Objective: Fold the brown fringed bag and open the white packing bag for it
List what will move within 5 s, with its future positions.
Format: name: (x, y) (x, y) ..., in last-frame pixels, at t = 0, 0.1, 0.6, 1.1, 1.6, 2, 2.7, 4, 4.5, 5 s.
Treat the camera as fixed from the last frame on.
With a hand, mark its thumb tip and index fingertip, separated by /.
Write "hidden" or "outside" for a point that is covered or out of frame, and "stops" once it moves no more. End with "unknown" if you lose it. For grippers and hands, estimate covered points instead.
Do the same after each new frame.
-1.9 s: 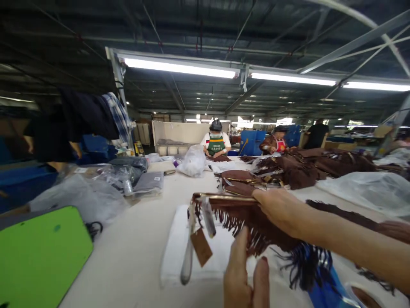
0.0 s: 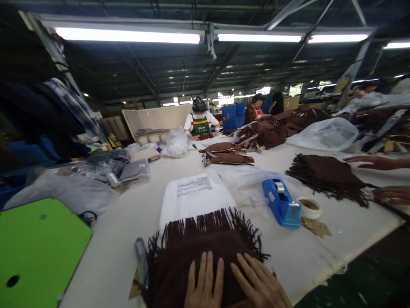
brown fringed bag: (202, 265) (203, 264) (203, 264) (203, 264) (200, 272) (199, 274) (201, 279) (202, 282) stops
right hand: (253, 285)/(233, 269) (250, 297)/(234, 286) unknown

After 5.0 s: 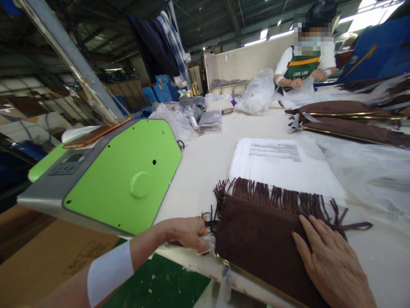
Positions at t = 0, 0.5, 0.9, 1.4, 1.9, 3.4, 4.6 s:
left hand: (203, 256)/(197, 249) (200, 261)/(201, 261) (208, 271)/(212, 277) (218, 259)/(201, 238) (212, 265)/(216, 267) (203, 206)/(232, 204) (322, 276)/(301, 226)
right hand: (305, 243)/(297, 225) (301, 242)/(299, 221) (305, 244)/(298, 226) (309, 247)/(296, 230) (310, 248)/(295, 232) (315, 246)/(299, 233) (307, 246)/(292, 227)

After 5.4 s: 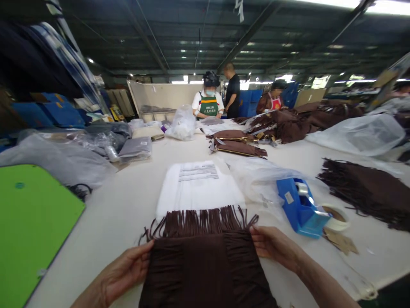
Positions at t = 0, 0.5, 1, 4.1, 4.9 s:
brown fringed bag: (205, 267) (200, 244) (202, 234) hidden (202, 296)
right hand: (249, 227)/(248, 234) (234, 212)/(226, 222) (220, 207)/(210, 213) (264, 219)/(259, 215) (271, 226)/(260, 213)

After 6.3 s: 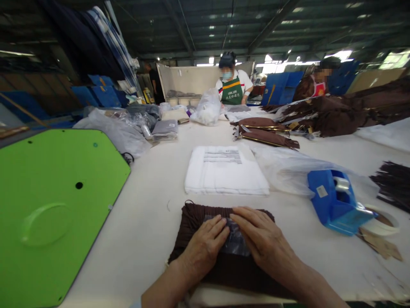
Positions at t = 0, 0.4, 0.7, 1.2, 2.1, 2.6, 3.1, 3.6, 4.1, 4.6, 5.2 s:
small clear plastic sheet: (232, 236) (218, 233) (217, 232) (218, 231) (219, 234) (217, 231) (217, 232) (217, 231) (219, 233) (225, 233) (218, 232)
left hand: (220, 239)/(231, 230) (166, 265)/(171, 255) outside/(159, 294) outside/(148, 288) (208, 240)/(209, 231) outside (170, 306)/(166, 304) (144, 294)/(138, 288) (205, 234)/(209, 239) (216, 230)/(221, 226) (204, 243)/(206, 233)
right hand: (248, 229)/(233, 217) (231, 243)/(224, 223) (231, 243)/(225, 223) (230, 244)/(224, 223) (239, 248)/(228, 228) (235, 246)/(224, 227) stops

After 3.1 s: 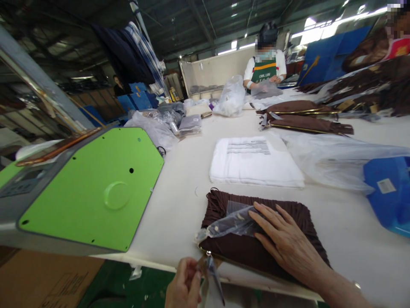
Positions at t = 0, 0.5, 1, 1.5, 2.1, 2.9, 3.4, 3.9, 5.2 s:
white packing bag with printed text: (253, 160) (253, 160) (253, 160) (253, 160) (253, 160) (253, 160) (253, 160) (253, 160) (250, 150)
small clear plastic sheet: (242, 218) (241, 217) (243, 219) (249, 220) (242, 218) (253, 218) (253, 221) (252, 222) (252, 210)
left hand: (200, 270)/(196, 268) (180, 255)/(175, 250) (230, 215)/(234, 221) (241, 216)/(245, 212) (229, 226)/(231, 218) (238, 212)/(238, 217) (231, 200)/(233, 209) (236, 216)/(237, 222) (230, 171)/(230, 173)
right hand: (260, 232)/(249, 214) (260, 233)/(249, 214) (260, 232)/(249, 213) (260, 232)/(249, 213) (261, 232)/(248, 213) (265, 237)/(245, 224) (268, 236)/(246, 225) (269, 234)/(260, 224) (271, 173)/(271, 177)

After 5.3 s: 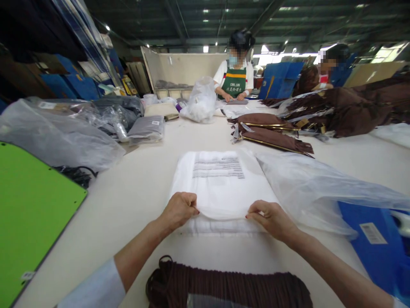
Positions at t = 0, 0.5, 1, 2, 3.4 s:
white packing bag with printed text: (222, 183) (220, 184) (218, 188) (221, 191) (229, 212)
left hand: (195, 212)/(192, 213) (200, 214)/(196, 215) (198, 222)/(191, 214) (196, 218)/(195, 221) (164, 226)/(159, 219)
right hand: (249, 214)/(251, 219) (247, 215)/(252, 217) (233, 218)/(234, 221) (215, 223)/(220, 219) (297, 244)/(297, 241)

